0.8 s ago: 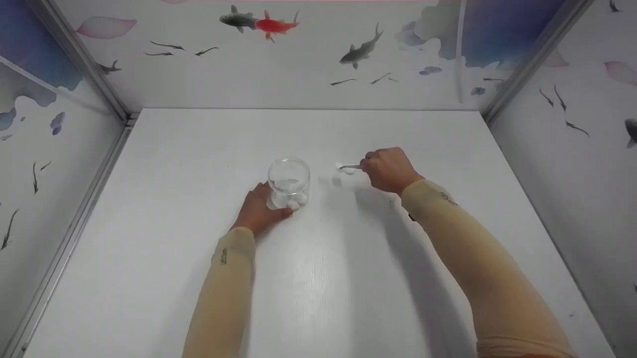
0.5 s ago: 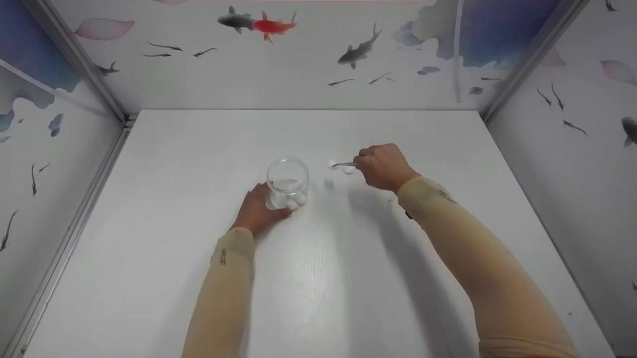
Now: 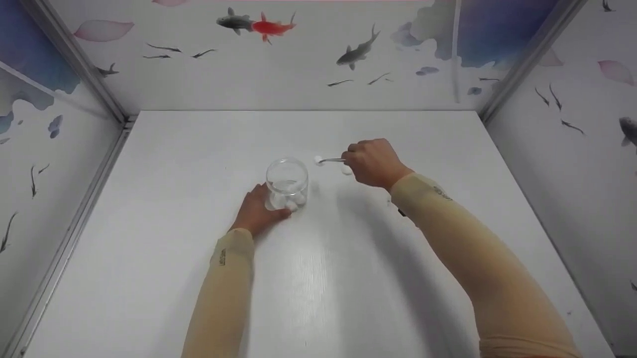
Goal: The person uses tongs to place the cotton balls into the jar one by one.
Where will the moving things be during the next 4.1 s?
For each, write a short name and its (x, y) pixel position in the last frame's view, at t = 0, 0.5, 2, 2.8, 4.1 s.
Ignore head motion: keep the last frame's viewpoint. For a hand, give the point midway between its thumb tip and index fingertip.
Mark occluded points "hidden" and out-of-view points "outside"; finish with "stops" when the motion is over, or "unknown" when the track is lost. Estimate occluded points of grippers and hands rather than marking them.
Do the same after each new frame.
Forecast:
metal tweezers: (334, 160) (317, 167) (320, 166) (343, 163) (362, 169)
white cotton ball: (317, 159) (299, 167) hidden hidden hidden
right hand: (350, 163) (332, 168) (336, 167) (359, 165) (375, 172)

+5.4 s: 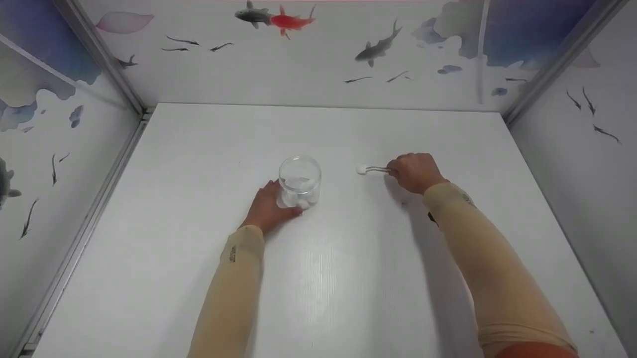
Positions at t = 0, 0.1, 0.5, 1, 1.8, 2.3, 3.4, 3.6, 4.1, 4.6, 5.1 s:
metal tweezers: (379, 169) (379, 169) (377, 169) (376, 170) (380, 170) (362, 166) (325, 172) (324, 172) (329, 171) (339, 172) (345, 172)
white cotton ball: (361, 169) (361, 169) (361, 169) (362, 167) (365, 167) (346, 164) (307, 173) (307, 174) hidden hidden hidden
right hand: (393, 173) (393, 172) (391, 172) (389, 174) (392, 174) (376, 170) (339, 174) (339, 175) (344, 174) (354, 178) (359, 179)

